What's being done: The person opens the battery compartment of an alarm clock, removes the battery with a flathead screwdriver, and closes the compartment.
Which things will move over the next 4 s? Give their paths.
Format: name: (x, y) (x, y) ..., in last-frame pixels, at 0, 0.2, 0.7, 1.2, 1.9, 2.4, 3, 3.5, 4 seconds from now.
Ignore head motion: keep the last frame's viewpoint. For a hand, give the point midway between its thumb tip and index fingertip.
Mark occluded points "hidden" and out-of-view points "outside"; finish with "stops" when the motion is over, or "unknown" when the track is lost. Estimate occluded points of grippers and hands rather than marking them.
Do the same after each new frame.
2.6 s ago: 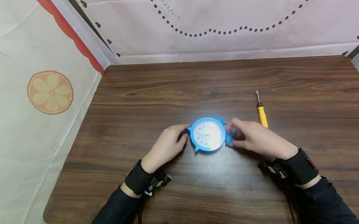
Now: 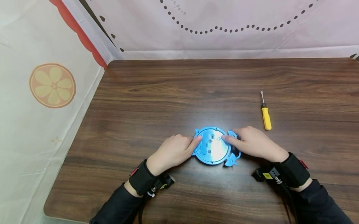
small blue battery cover: (204, 146) (204, 146) (205, 146) (205, 145) (204, 146) (201, 145) (204, 139) (209, 138) (209, 138)
left hand: (187, 145) (190, 143) (195, 142) (194, 143) (192, 147) (189, 146) (194, 135) (196, 134) (195, 141)
right hand: (223, 140) (222, 141) (222, 141) (219, 139) (220, 142) (218, 141) (227, 152) (216, 170) (253, 111)

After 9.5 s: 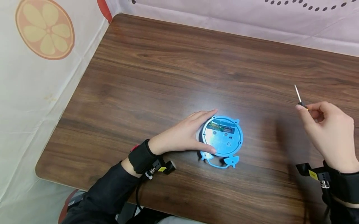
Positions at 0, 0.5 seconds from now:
yellow-handled flathead screwdriver: (303, 106) (296, 117)
right hand: (294, 110) (288, 115)

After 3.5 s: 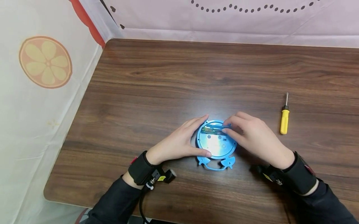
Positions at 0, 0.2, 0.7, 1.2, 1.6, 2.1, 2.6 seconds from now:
small blue battery cover: (216, 126) (215, 126) (216, 126) (215, 126) (215, 126) (217, 121) (259, 99)
right hand: (217, 129) (216, 129) (215, 129) (215, 128) (215, 128) (217, 125) (252, 101)

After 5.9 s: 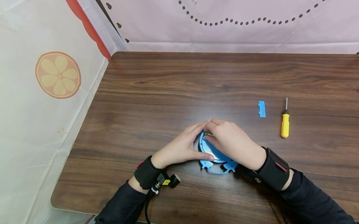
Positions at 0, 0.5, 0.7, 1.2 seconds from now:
green and gold battery: (209, 134) (220, 115) (235, 104) (246, 104)
right hand: (197, 134) (211, 118) (224, 105) (234, 98)

